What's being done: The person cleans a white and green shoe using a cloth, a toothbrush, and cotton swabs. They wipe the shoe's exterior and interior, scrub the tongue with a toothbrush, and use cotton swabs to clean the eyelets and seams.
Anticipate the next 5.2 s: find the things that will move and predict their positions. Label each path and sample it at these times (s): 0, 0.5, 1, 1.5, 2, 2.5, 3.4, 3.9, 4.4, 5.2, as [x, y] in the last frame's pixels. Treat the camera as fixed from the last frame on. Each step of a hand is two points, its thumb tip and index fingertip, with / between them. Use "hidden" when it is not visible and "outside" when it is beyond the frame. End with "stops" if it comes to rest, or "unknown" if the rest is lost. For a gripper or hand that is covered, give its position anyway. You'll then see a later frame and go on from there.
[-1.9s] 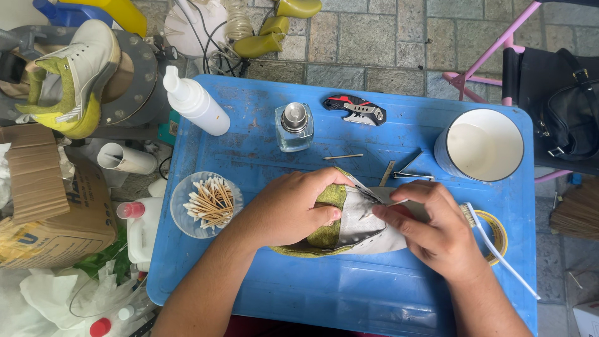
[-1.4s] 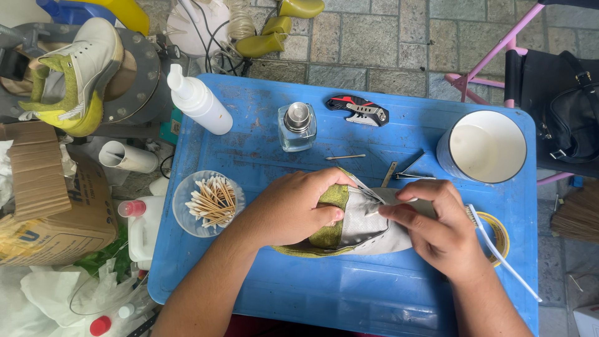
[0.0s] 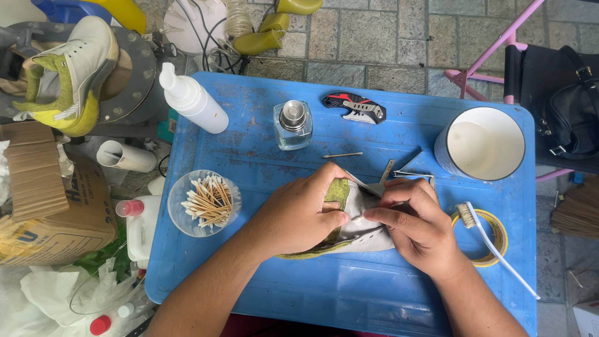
white and green shoe: [356, 217] [355, 217] [356, 218] [353, 217] [351, 214] [348, 211] [346, 223] [340, 217] stops
cotton swab: [374, 213] [376, 215] [362, 256] [348, 297] [344, 292] [349, 291] [421, 227] [373, 133] [369, 104] [315, 110]
left hand: [344, 219]/[344, 181] [348, 218]/[347, 182] [342, 250]/[349, 189] [342, 226]/[349, 183] [334, 226]/[328, 187] [341, 259]/[343, 227] [343, 293]/[341, 247] [342, 291]/[335, 245] [342, 291]/[339, 240] [344, 289]/[340, 239]
right hand: [380, 218]/[369, 212] [378, 218]/[366, 214] [392, 227]/[392, 227] [355, 292]/[354, 287] [344, 293]/[349, 279] [348, 296]/[355, 284] [415, 226]/[420, 220] [382, 136]/[382, 123] [366, 114]/[371, 107] [321, 120]/[331, 112]

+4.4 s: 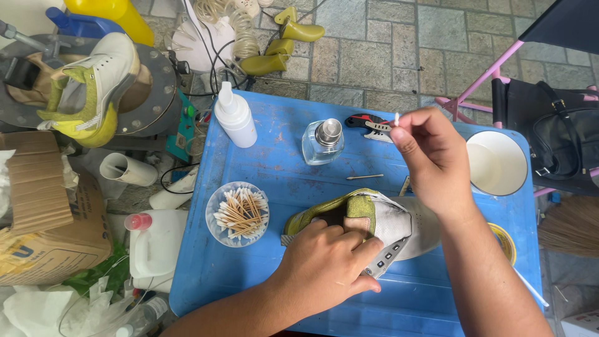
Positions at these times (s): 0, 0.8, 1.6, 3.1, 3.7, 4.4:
cotton swab: [397, 124] [351, 128] [405, 253] stops
left hand: [377, 297]/[372, 247] [378, 295]/[374, 247] [373, 283]/[373, 235] [375, 288]/[378, 235] stops
right hand: [394, 132]/[398, 126] [356, 137]/[366, 130] [411, 265]/[408, 251] [406, 262]/[415, 258] [406, 266]/[405, 252] [403, 266]/[402, 251]

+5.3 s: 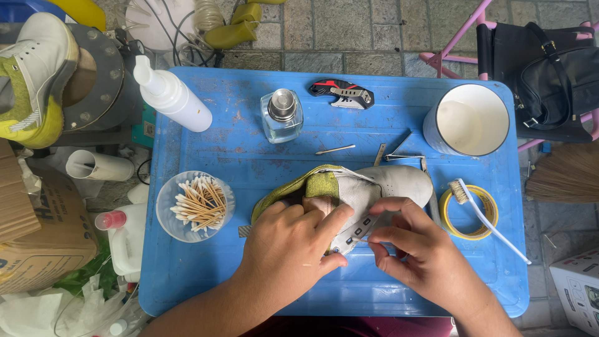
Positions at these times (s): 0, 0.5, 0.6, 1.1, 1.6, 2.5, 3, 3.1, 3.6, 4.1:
cotton swab: [368, 242] [368, 240] [368, 238] [361, 239] [359, 245] [370, 245] [347, 256] [351, 251] [350, 246] [349, 246]
left hand: [345, 268]/[346, 213] [344, 269]/[345, 211] [343, 267]/[345, 211] [343, 268]/[346, 210] [343, 270]/[345, 212] [338, 261]/[352, 210] [320, 243]/[350, 210] stops
right hand: [376, 253]/[372, 240] [370, 253]/[369, 239] [371, 253]/[367, 235] [362, 251]/[361, 237] [364, 257]/[361, 243] [374, 259]/[374, 246] [354, 267]/[352, 252] [354, 266]/[352, 249] [351, 255]/[352, 242] [350, 255]/[350, 242]

